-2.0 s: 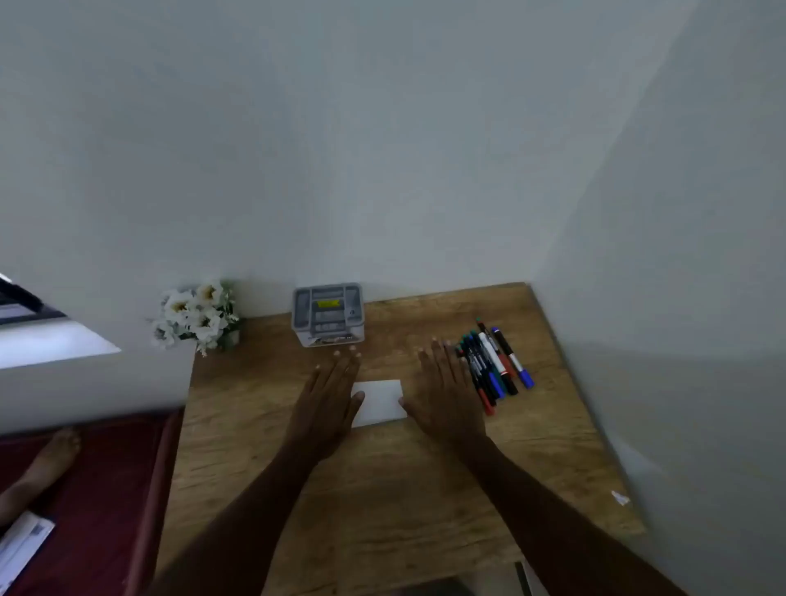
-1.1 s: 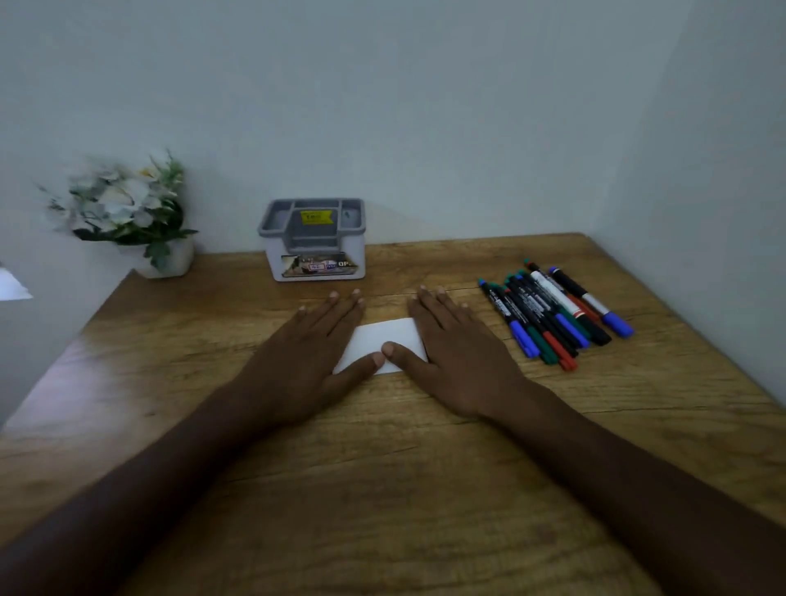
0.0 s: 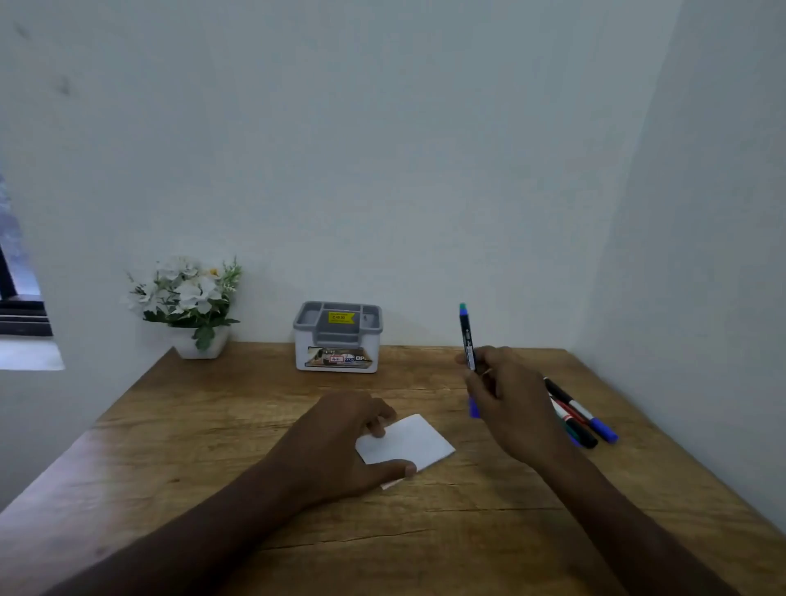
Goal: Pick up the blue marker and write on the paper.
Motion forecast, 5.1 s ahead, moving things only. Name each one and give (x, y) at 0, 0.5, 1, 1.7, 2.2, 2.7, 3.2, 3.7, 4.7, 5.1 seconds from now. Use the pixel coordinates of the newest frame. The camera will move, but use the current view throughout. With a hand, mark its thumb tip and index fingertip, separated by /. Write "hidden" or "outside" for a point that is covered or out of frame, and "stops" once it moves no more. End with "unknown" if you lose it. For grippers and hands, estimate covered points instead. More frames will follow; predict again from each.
folded white paper: (407, 447) (398, 460) stops
blue marker: (469, 356) (421, 395) (424, 392) (438, 389) (434, 408) (422, 412) (421, 414) (425, 411) (430, 407) (432, 405)
blue marker cap: (474, 407) (384, 417) (370, 421) (351, 427) (364, 430) stops
left hand: (417, 470)/(401, 420) (398, 417)/(396, 396) (396, 407)/(391, 423) (391, 466)/(383, 421) (401, 462)/(386, 413) (402, 466)/(383, 421) (404, 467)/(381, 425) (403, 468)/(382, 426) (403, 466)/(387, 416) (403, 465)/(387, 418)
right hand: (468, 369)/(461, 361) (396, 402)/(390, 408) (404, 392)/(387, 411) (431, 377)/(411, 394) (397, 437)/(390, 433) (382, 435)/(380, 435) (385, 437)/(379, 436) (389, 433)/(385, 433) (394, 428)/(390, 427) (396, 427)/(393, 426)

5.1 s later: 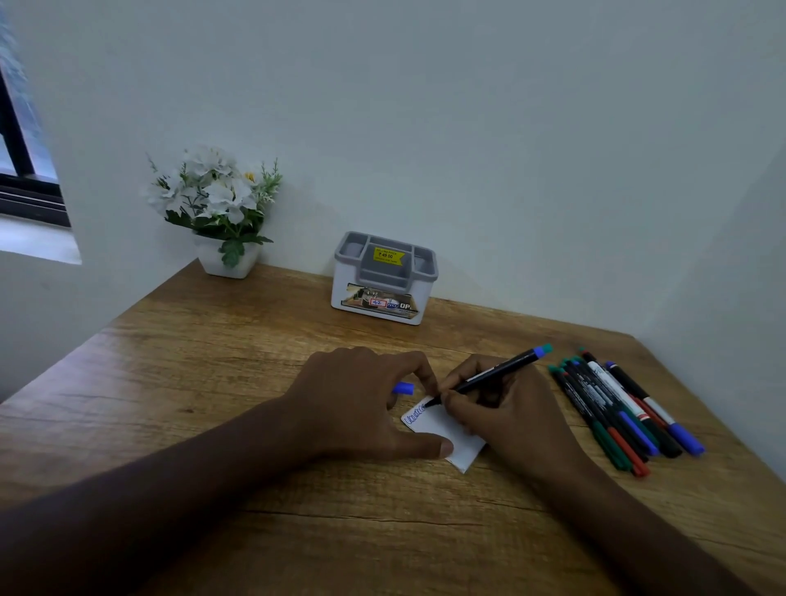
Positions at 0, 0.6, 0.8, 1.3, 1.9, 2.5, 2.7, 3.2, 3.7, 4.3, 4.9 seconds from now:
folded white paper: (446, 430) (447, 429) (446, 429) (447, 427) (453, 422) (454, 420) (452, 425) (450, 426) (450, 426) (450, 423) (458, 415)
blue marker: (488, 375) (492, 373) (493, 372) (499, 369) (510, 369) (523, 356) (498, 376) (490, 379) (479, 377) (470, 374) (507, 221)
blue marker cap: (403, 388) (403, 388) (404, 389) (404, 390) (405, 390) (405, 389) (405, 386) (406, 382) (405, 381) (419, 376) (462, 235)
left hand: (455, 443)/(435, 381) (455, 443)/(432, 382) (455, 442)/(429, 387) (456, 444)/(423, 392) (456, 446)/(423, 392) (456, 445)/(430, 373) (458, 447)/(432, 359) (456, 450)/(424, 347) (456, 449)/(428, 344) (456, 444)/(448, 332) (458, 441)/(449, 359)
right hand: (446, 394)/(443, 393) (450, 390)/(447, 390) (453, 389)/(450, 389) (460, 386)/(454, 384) (468, 371)/(466, 375) (485, 361)/(484, 349) (480, 378)/(459, 374) (476, 379)/(459, 379) (464, 381)/(457, 373) (440, 380)/(441, 367) (504, 213)/(492, 224)

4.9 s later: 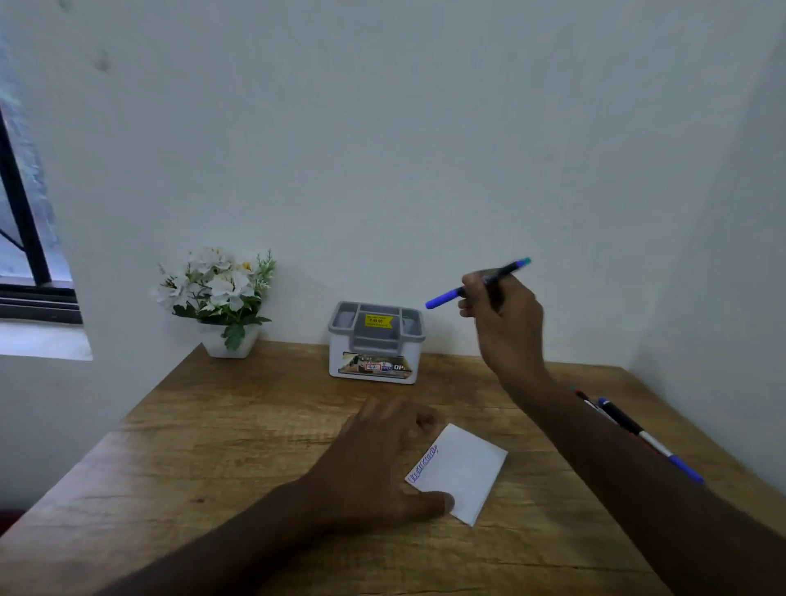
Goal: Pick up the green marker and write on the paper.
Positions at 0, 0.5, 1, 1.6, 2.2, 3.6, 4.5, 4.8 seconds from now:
blue marker: (478, 283) (417, 312) stops
green marker: (588, 465) (588, 465) (588, 465) (575, 443) (511, 413) (458, 404) (516, 380) (493, 410)
red marker: (607, 465) (607, 465) (607, 465) (611, 470) hidden (556, 447) hidden hidden
red marker cap: (630, 494) (630, 494) (630, 494) (639, 502) hidden (573, 464) stops
bunch of assorted markers: (639, 435) (639, 435) (639, 435) (603, 430) (530, 390) (546, 402) stops
left hand: (459, 499)/(443, 416) (455, 498)/(448, 434) (459, 498)/(451, 440) (464, 499)/(450, 444) (463, 497)/(454, 446) (423, 425)/(424, 428) (462, 488)/(440, 438) (464, 490)/(430, 445)
right hand: (475, 276)/(467, 286) (429, 306)/(439, 308) (565, 421)/(587, 422) (533, 433)/(578, 386) (498, 430)/(509, 429) (458, 408)/(442, 412) (497, 375)/(491, 372) (454, 421)/(453, 420)

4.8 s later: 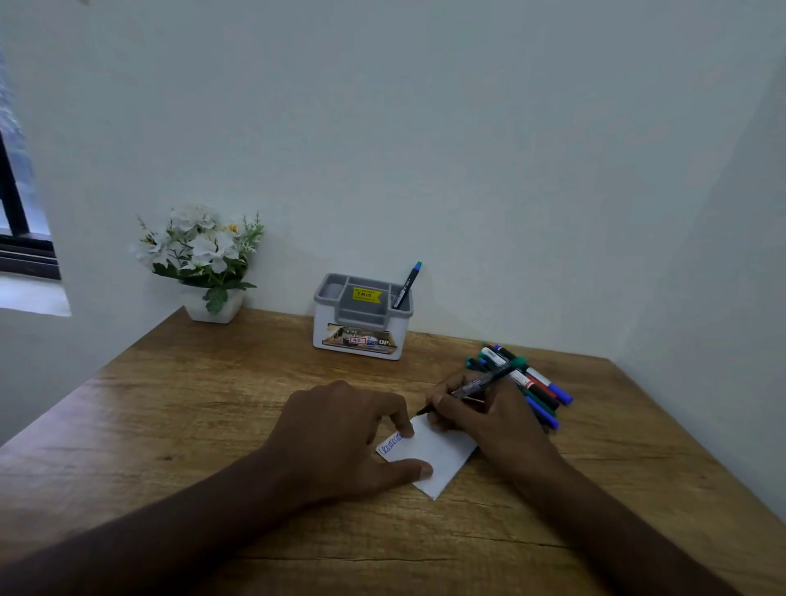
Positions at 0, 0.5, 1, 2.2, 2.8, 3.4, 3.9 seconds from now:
green marker: (473, 387) (468, 397) (470, 395) (483, 390) (487, 388) (526, 377) (498, 386)
green marker cap: hidden hidden (375, 421) (376, 419) (375, 420) (378, 392) (378, 372)
left hand: (437, 465)/(408, 420) (437, 465)/(405, 427) (436, 463)/(405, 430) (436, 468)/(404, 429) (435, 467)/(403, 430) (416, 404)/(402, 357) (375, 376)/(398, 348)
right hand: (435, 398)/(433, 397) (432, 410)/(431, 407) (435, 408)/(434, 407) (446, 400)/(444, 400) (449, 395)/(448, 395) (484, 368)/(478, 362) (468, 378)/(451, 384)

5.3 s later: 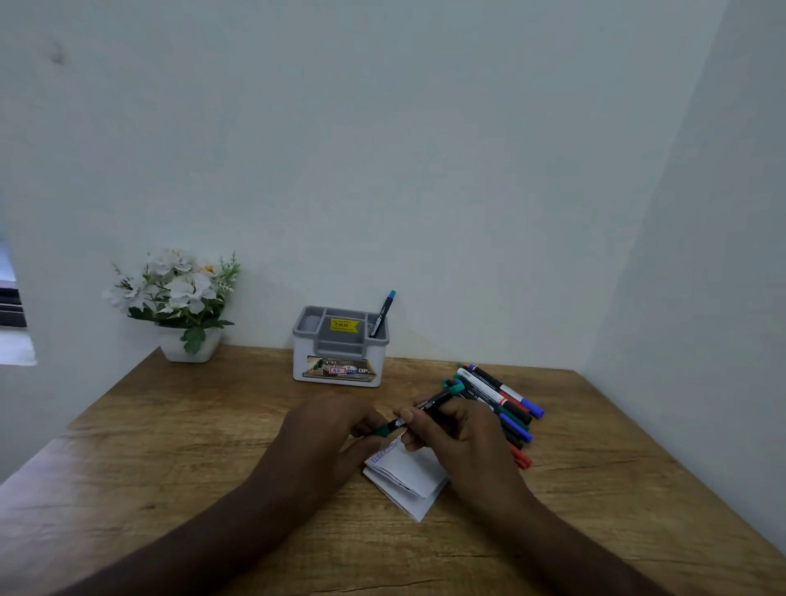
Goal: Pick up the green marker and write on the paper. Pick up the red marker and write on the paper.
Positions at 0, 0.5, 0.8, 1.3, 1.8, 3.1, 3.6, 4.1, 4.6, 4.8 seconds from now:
folded white paper: (409, 477) (409, 477) (409, 477) (409, 477) (428, 468) (410, 477) stops
green marker: (421, 409) (426, 395) (327, 287) (307, 293) (299, 321) stops
green marker cap: (387, 429) (396, 419) (338, 327) hidden hidden hidden hidden hidden hidden hidden
red marker: (506, 440) (506, 440) (506, 440) (506, 440) hidden (429, 403) (429, 408) (426, 403) (446, 400) (449, 427)
red marker cap: (519, 457) (519, 457) (519, 457) (519, 457) hidden (398, 428) (378, 432) (356, 436) (347, 445) (345, 444)
left hand: (386, 442)/(389, 427) (398, 432)/(399, 412) (338, 314)/(333, 300) (319, 303)/(305, 310) (429, 491)/(421, 434) (394, 427)/(401, 426) (388, 421)/(401, 419) (404, 445)/(395, 410) (397, 488)/(397, 430) (388, 464)/(397, 430)
right hand: (408, 404)/(401, 425) (415, 392)/(403, 418) (409, 404)/(403, 418) (407, 409)/(403, 421) (451, 403)/(452, 403) (408, 415)/(403, 408) (408, 417)/(397, 412) (422, 402)/(405, 403) (413, 424)/(406, 417) (414, 451)/(403, 449)

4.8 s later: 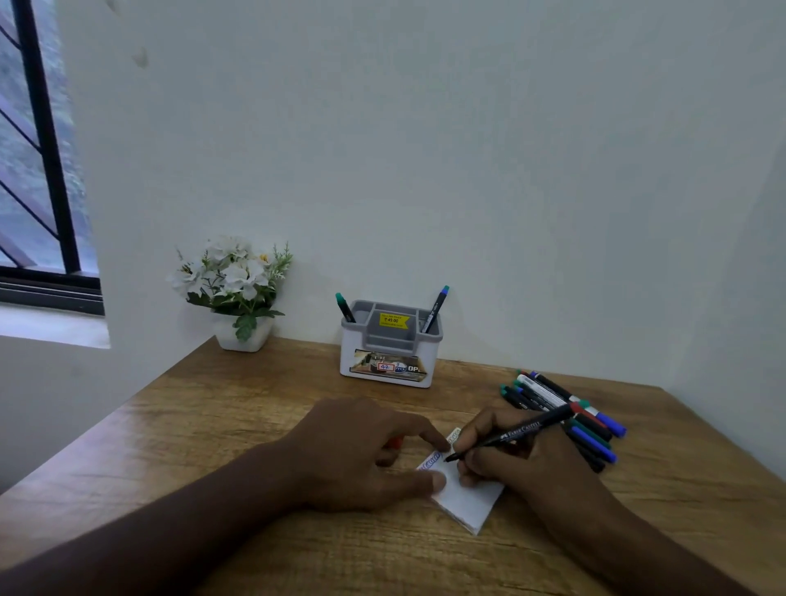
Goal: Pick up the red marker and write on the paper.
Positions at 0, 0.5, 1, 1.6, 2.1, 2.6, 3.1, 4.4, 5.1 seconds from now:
red marker: (516, 431) (494, 441) (488, 444) (490, 441) (494, 438) (494, 435) (496, 436) (503, 431) (510, 426)
left hand: (442, 470)/(452, 433) (415, 455)/(447, 435) (417, 460)/(448, 435) stops
right hand: (471, 459)/(460, 454) (458, 466)/(447, 467) (447, 466)/(442, 473) (453, 462)/(448, 469) (455, 455)/(451, 463) (454, 454)/(453, 462) (454, 451)/(453, 457) (464, 445)/(463, 451) (474, 439)/(473, 448)

